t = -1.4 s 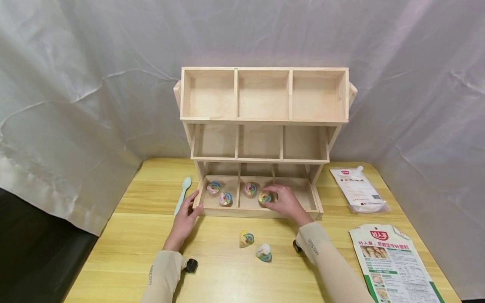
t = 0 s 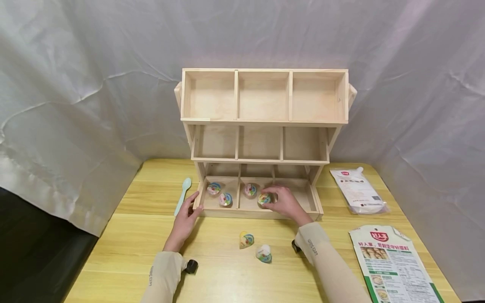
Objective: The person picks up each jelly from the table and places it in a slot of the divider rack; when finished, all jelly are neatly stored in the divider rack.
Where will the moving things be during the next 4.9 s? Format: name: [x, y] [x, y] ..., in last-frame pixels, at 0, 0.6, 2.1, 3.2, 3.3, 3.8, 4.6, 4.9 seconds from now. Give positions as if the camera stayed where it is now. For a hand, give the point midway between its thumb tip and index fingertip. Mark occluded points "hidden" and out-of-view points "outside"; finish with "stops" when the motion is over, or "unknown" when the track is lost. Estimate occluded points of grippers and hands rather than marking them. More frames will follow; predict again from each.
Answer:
white jelly cup with colorful lid: [264, 253] [264, 253] [263, 252] [264, 249] [264, 249] [265, 241] [267, 229] [269, 228]
right hand: [263, 199] [266, 192] [261, 250] [261, 244] [262, 242] [262, 233] [267, 225] [267, 223]

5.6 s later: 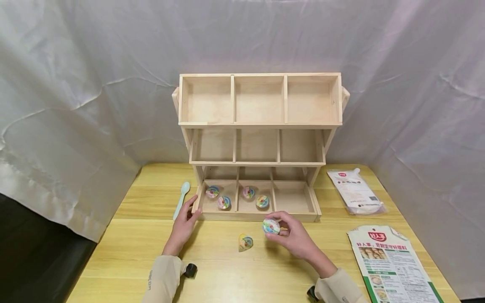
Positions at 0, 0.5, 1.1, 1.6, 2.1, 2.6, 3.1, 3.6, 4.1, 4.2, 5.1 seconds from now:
white jelly cup with colorful lid: [271, 226] [274, 223] [277, 217] [282, 205] [284, 199] [285, 195] stops
right hand: [267, 227] [269, 223] [272, 217] [279, 205] [281, 199] [282, 195] stops

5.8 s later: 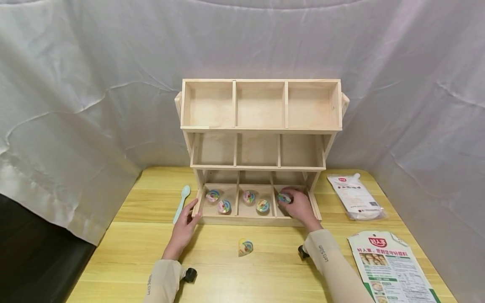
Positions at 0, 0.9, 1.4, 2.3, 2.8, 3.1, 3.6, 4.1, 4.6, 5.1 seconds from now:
orange-yellow jelly cup with colorful lid: [246, 247] [246, 247] [246, 247] [246, 246] [246, 246] [246, 246] [247, 244] [250, 230] [256, 218] [260, 218]
right hand: [281, 196] [276, 197] [254, 216] [242, 247] [242, 247] [242, 247] [244, 246] [247, 230] [254, 217] [256, 216]

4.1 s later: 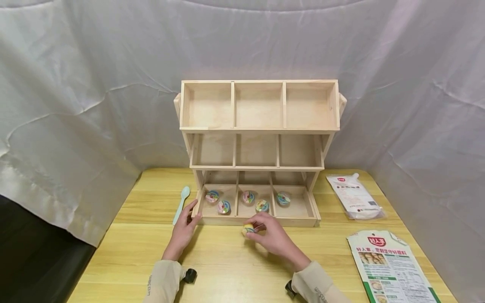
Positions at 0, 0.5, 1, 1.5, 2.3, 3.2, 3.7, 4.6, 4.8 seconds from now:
orange-yellow jelly cup with colorful lid: [249, 230] [256, 219] [259, 219] [262, 217] [284, 206] [294, 207] stops
right hand: [247, 230] [253, 217] [255, 216] [258, 216] [281, 205] [291, 205] stops

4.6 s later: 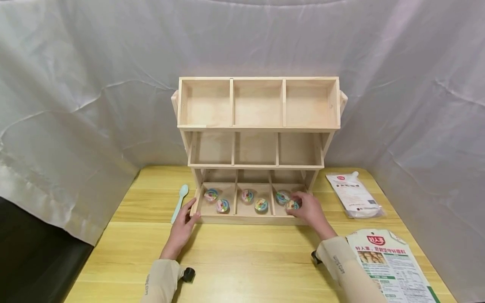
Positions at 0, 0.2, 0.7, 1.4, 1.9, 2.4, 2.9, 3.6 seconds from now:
right hand: [290, 204] [291, 204] [290, 205] [291, 202] [300, 202] [305, 205] [305, 205] [306, 198]

